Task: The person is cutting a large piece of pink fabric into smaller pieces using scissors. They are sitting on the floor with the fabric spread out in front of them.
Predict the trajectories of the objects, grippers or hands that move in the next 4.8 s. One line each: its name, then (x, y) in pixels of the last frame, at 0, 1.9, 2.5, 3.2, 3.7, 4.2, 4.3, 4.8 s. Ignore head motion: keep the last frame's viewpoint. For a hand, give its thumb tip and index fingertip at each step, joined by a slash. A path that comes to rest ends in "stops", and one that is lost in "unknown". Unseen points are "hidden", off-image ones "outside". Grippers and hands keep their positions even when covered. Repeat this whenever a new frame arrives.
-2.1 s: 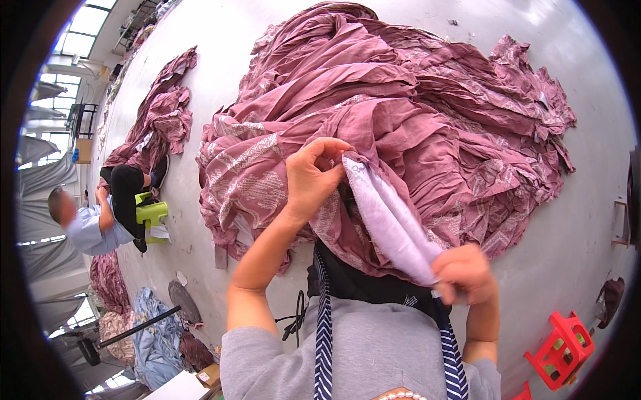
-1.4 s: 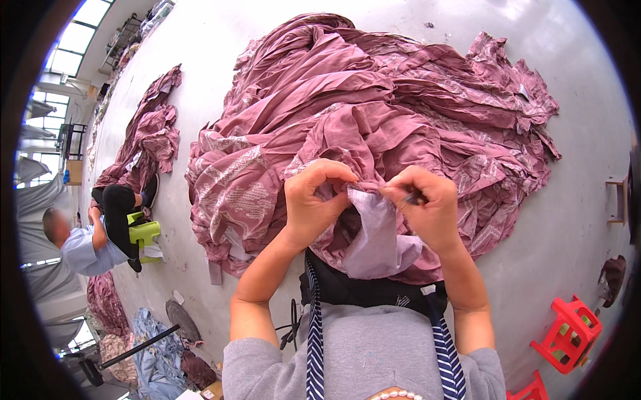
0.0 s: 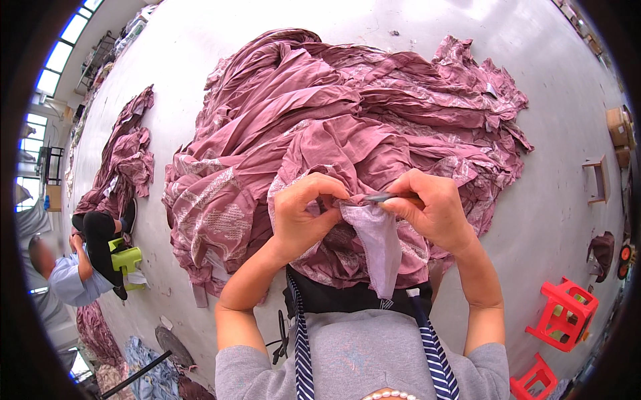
small black thread snips: (387, 198) (368, 144) (442, 215) (428, 229) (393, 249) (378, 255) (395, 243) (414, 218)
pink patterned fabric sheet: (335, 180) (305, 190) (337, 193) (338, 198) (345, 186) (339, 182) (342, 179) (344, 175)
left hand: (337, 209)/(344, 194) (152, 227)/(146, 220) (387, 265)/(405, 243) (287, 282)/(293, 273) (409, 211)/(407, 190) (388, 195)/(392, 194) (385, 192)/(389, 189) (374, 197)/(375, 191)
right hand: (386, 205)/(396, 190) (373, 149)/(376, 142) (437, 207)/(428, 219) (416, 230)/(412, 227) (388, 247)/(388, 232) (379, 250)/(379, 236) (387, 239)/(393, 230) (396, 212)/(399, 203)

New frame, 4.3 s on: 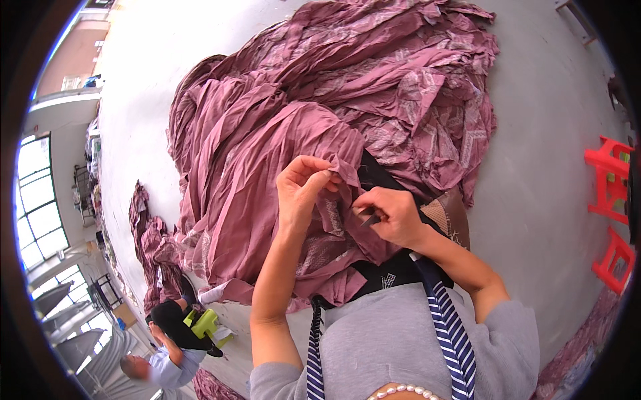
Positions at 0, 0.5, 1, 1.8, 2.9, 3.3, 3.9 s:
small black thread snips: (369, 215) (365, 185) (381, 172) (353, 189) (348, 191) (340, 193) (390, 125)
pink patterned fabric sheet: (275, 190) (269, 190) (264, 192) (259, 189) (258, 192) stops
left hand: (326, 173)/(329, 167) (311, 189)/(308, 184) (305, 194)/(303, 186) (305, 202)/(304, 192) (287, 194)/(285, 189) (292, 199)/(291, 190) (289, 201)/(288, 195)
right hand: (359, 215)/(358, 204) (341, 191)/(341, 179) (351, 177)/(352, 178) (348, 200)/(359, 183) (343, 199)/(351, 186) (334, 201)/(342, 187) (367, 133)/(368, 137)

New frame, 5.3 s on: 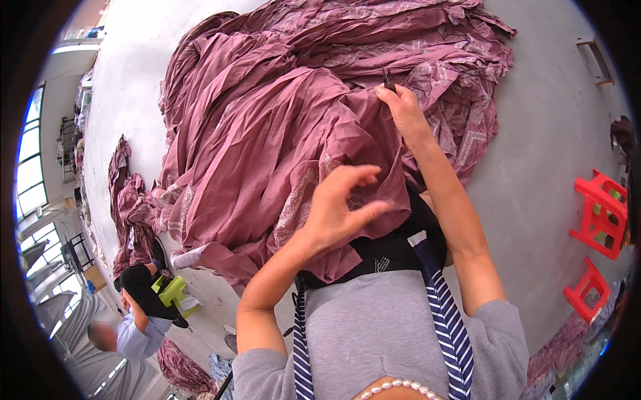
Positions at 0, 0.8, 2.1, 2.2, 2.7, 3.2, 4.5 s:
small black thread snips: (389, 82) (404, 141) (382, 168) (401, 161) (450, 114) (404, 153) (373, 153)
pink patterned fabric sheet: (285, 165) (280, 160) (276, 158) stops
left hand: (382, 202)/(374, 176) (367, 196)/(370, 182) (347, 161)/(359, 166) (347, 161)/(357, 168) (337, 159)/(351, 162) (334, 156)/(348, 154) (320, 155)/(336, 147)
right hand: (375, 88)/(375, 100) (378, 139)/(379, 133) (378, 173)/(392, 157) (389, 162)/(402, 149) (415, 116)/(417, 116) (370, 160)/(382, 146) (366, 161)/(376, 143)

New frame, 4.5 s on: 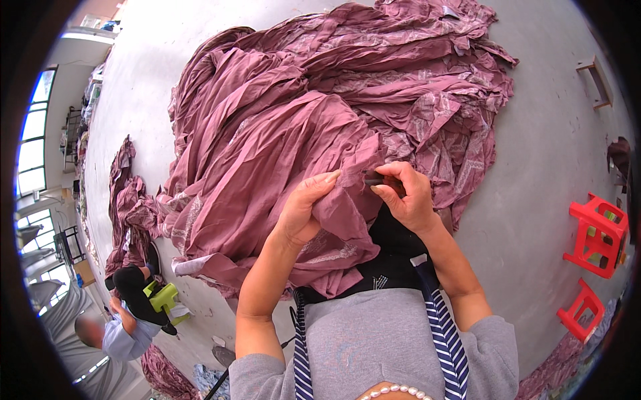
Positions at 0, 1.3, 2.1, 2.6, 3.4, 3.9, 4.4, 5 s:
small black thread snips: (379, 179) (388, 213) (374, 190) (368, 192) (369, 191) (390, 203) (493, 160) (433, 161)
pink patterned fabric sheet: (282, 178) (283, 176) (281, 177) (277, 179) (276, 180) (276, 182) (261, 185) (332, 129)
left hand: (329, 178)/(344, 172) (325, 199)/(321, 199) (346, 196)/(324, 207) (347, 194)/(326, 207) (349, 194)/(326, 206) (351, 199)/(333, 201) (110, 267)/(107, 280) (196, 196)/(201, 172)
right hand: (371, 187)/(382, 170) (394, 196)/(391, 192) (369, 201)/(379, 182) (364, 202)/(376, 184) (364, 197)/(374, 180) (366, 194)/(369, 189) (475, 146)/(473, 150) (423, 154)/(423, 157)

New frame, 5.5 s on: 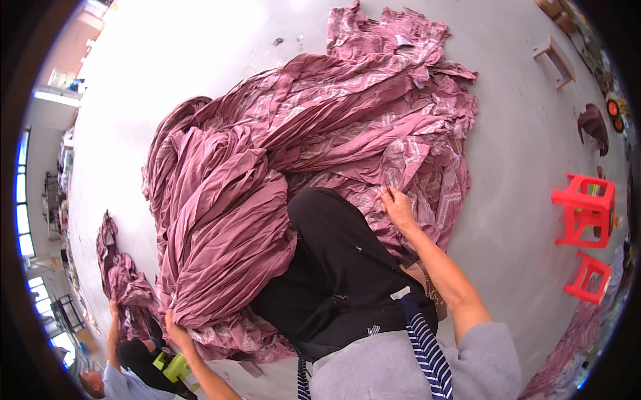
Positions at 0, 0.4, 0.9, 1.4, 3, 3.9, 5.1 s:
small black thread snips: (390, 193) (370, 181) (364, 118) (375, 180) hidden (311, 272) (319, 280)
pink patterned fabric sheet: (225, 240) (210, 231) (212, 209) (213, 210) (178, 296) stops
pink patterned fabric sheet: (346, 110) (346, 110) (346, 110) (342, 144) (327, 207) (309, 192) (302, 214)
left hand: (176, 324)/(165, 309) (190, 285)/(180, 267) (158, 264)/(154, 245) (159, 266)/(154, 247) (174, 266)/(164, 256) (198, 279)/(189, 267) (268, 336)/(264, 327)
right hand: (381, 189)/(378, 199) (362, 177)/(359, 189) (361, 127)/(358, 112) (375, 183)/(372, 177) (264, 323)/(265, 318) (305, 285)/(300, 281) (314, 292)/(311, 292)

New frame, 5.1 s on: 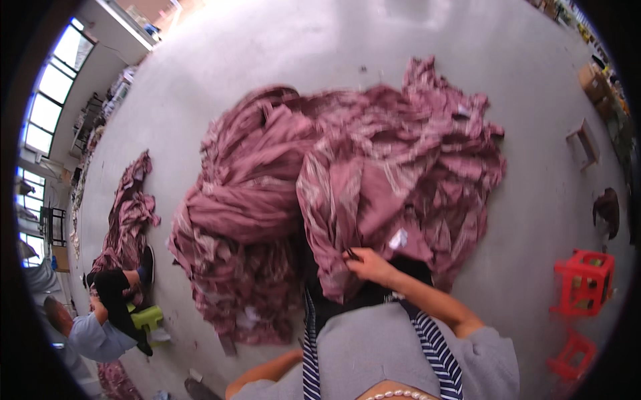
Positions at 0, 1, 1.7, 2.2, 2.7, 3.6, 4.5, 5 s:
small black thread snips: (353, 256) (412, 259) (415, 283) (379, 256) (403, 237) (387, 254) (414, 220) (382, 256)
pink patterned fabric sheet: (356, 200) (361, 212) (354, 214) (356, 207) (356, 212) (356, 210) stops
left hand: (278, 302)/(278, 293) (332, 275)/(340, 253) (309, 248)/(316, 228) (358, 248)/(359, 240) (373, 268)/(376, 264) (374, 269)/(380, 258) (303, 260)/(302, 243) (407, 215)/(401, 222)
right hand: (345, 266)/(342, 265) (412, 260)/(413, 249) (414, 287)/(412, 279) (375, 259)/(381, 246) (389, 251)/(390, 255) (384, 258)/(391, 251) (401, 223)/(402, 219) (377, 256)/(379, 246)

